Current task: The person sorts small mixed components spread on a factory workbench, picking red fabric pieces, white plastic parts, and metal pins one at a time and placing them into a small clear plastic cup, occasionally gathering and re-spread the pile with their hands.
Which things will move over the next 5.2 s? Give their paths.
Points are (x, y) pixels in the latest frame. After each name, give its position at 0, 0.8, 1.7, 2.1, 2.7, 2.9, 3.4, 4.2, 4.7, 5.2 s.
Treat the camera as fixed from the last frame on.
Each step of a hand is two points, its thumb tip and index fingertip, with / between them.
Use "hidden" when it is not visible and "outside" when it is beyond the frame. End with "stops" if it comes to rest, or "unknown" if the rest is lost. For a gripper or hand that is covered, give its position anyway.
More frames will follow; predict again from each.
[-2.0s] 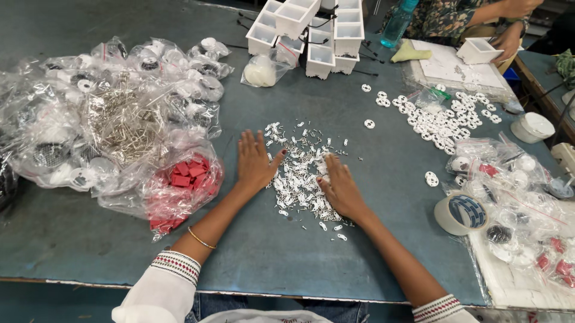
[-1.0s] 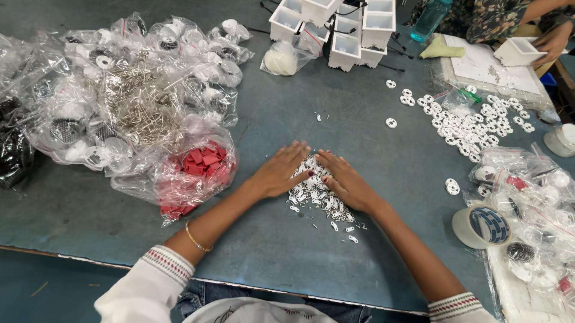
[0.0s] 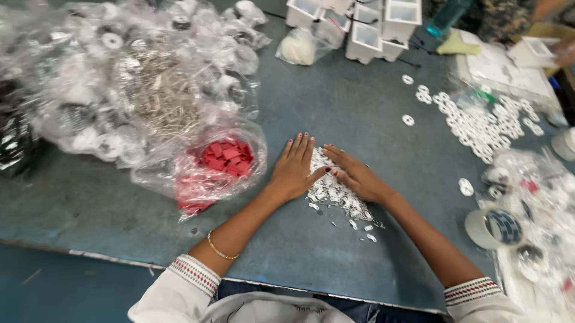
small clear zip bag of white parts: (467, 100) (467, 100) (467, 100) (475, 104) (494, 122) (497, 128) (406, 147) (333, 249) (305, 240) (289, 223)
left hand: (325, 168)/(309, 138) (315, 155)/(307, 131) (307, 171)/(299, 144) (302, 175)/(295, 145) (303, 171)/(297, 143) (303, 170)/(297, 144) (326, 168)/(332, 137) (311, 243)/(314, 233) (296, 215)/(295, 213) (281, 205)/(277, 207)
right hand: (333, 171)/(323, 149) (305, 186)/(302, 171) (460, 110)/(489, 107) (459, 113)/(479, 109) (491, 126)/(498, 122) (502, 131)/(506, 129) (416, 152)/(410, 142) (340, 220)/(329, 217) (317, 216)/(328, 201) (319, 196)/(317, 186)

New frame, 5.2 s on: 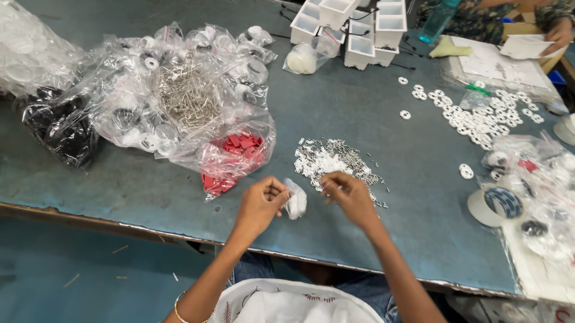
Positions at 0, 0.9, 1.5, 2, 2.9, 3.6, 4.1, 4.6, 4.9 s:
small clear zip bag of white parts: (295, 200) (288, 194) (292, 193) (295, 190) (322, 184) (319, 178) (319, 171) (317, 171) (316, 165)
left hand: (290, 192)/(286, 194) (290, 185)/(285, 187) (294, 183)/(289, 186) (296, 182)/(292, 183) (326, 166)/(320, 164) (320, 159)/(315, 156) (320, 155)/(316, 152) (317, 155)/(313, 151) (312, 147)/(303, 140)
right hand: (324, 184)/(322, 177) (331, 154)/(334, 155) (355, 146)/(342, 155) (365, 150)/(340, 152) (353, 142)/(337, 146) (343, 133)/(314, 142) (341, 143)/(332, 136) (332, 158)/(335, 169) (335, 155)/(340, 160)

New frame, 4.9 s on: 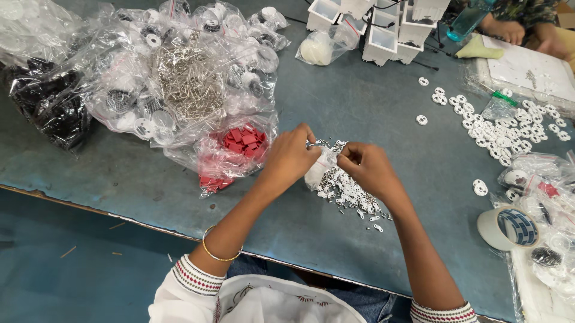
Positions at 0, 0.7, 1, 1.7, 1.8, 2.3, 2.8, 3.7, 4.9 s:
small clear zip bag of white parts: (320, 167) (302, 169) (275, 185) (277, 188) (278, 189) (277, 189) (278, 189) (279, 189) (323, 180)
pile of small white plastic parts and screws: (346, 181) (346, 181) (334, 166) (336, 170) (332, 170) (338, 171) (334, 173) (340, 178) (342, 179)
left hand: (318, 148)/(309, 139) (312, 179)/(314, 159) (287, 191)/(284, 171) (287, 196)/(288, 174) (288, 197)/(288, 175) (288, 197)/(287, 176) (289, 197)/(289, 177) (291, 197)/(291, 175) (329, 191)/(322, 161)
right hand: (341, 159)/(345, 165) (352, 188)/(361, 168) (326, 193)/(347, 159) (326, 187)/(318, 167) (336, 195)/(334, 166) (320, 184)/(315, 164) (336, 185)/(333, 158) (346, 158)/(348, 162) (325, 172)/(323, 167)

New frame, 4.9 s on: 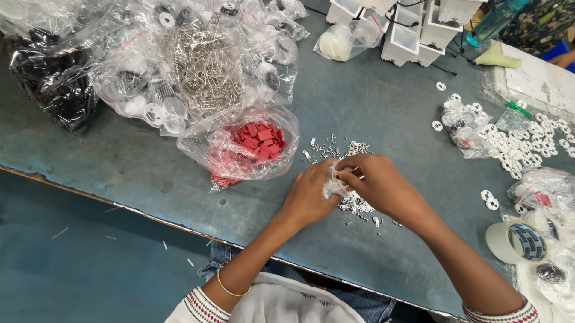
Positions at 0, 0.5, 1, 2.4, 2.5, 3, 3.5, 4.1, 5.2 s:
small clear zip bag of white parts: (334, 181) (331, 176) (321, 175) (336, 174) (334, 174) (331, 176) (308, 177) stops
left hand: (340, 192)/(335, 161) (338, 187)/(333, 158) (329, 186)/(326, 157) (338, 186)/(333, 155) (340, 185)/(333, 154) (339, 185)/(335, 152) (319, 183)/(315, 156) stops
right hand: (340, 174)/(337, 168) (354, 177)/(350, 162) (357, 198)/(342, 176) (359, 165)/(352, 155) (350, 167)/(344, 156) (351, 173)/(343, 162) (328, 194)/(327, 170) (357, 190)/(357, 178) (354, 194)/(349, 180)

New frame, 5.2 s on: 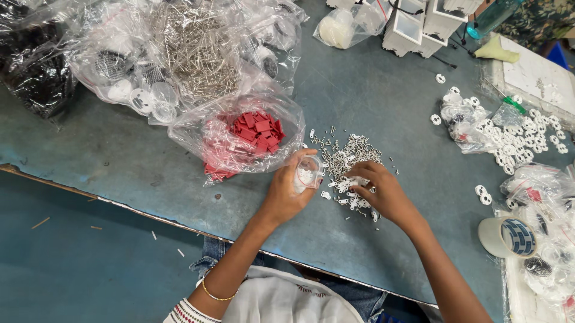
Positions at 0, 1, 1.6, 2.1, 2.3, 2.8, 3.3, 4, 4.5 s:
left hand: (318, 181)/(314, 152) (329, 186)/(323, 150) (326, 189)/(321, 150) (322, 178)/(310, 142) (321, 180)/(309, 144) (323, 182)/(310, 145) (322, 181)/(310, 144) (324, 181)/(310, 144) (328, 184)/(314, 145)
right hand: (351, 188)/(346, 173) (372, 170)/(364, 163) (325, 180)/(314, 167) (336, 183)/(345, 147) (332, 182)/(332, 156) (356, 200)/(366, 169) (350, 185)/(353, 156) (356, 177)/(349, 167) (372, 170)/(363, 163)

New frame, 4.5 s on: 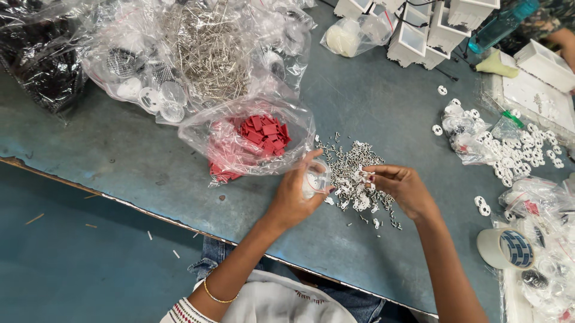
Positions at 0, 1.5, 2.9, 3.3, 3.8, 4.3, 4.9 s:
small clear zip bag of white parts: (315, 180) (309, 175) (303, 180) (303, 181) stops
right hand: (373, 178)/(364, 170) (316, 201)/(322, 176) (353, 178)/(353, 171) (348, 203)/(351, 169) (356, 193)/(356, 170) (351, 191)/(345, 178) (366, 178)/(358, 171)

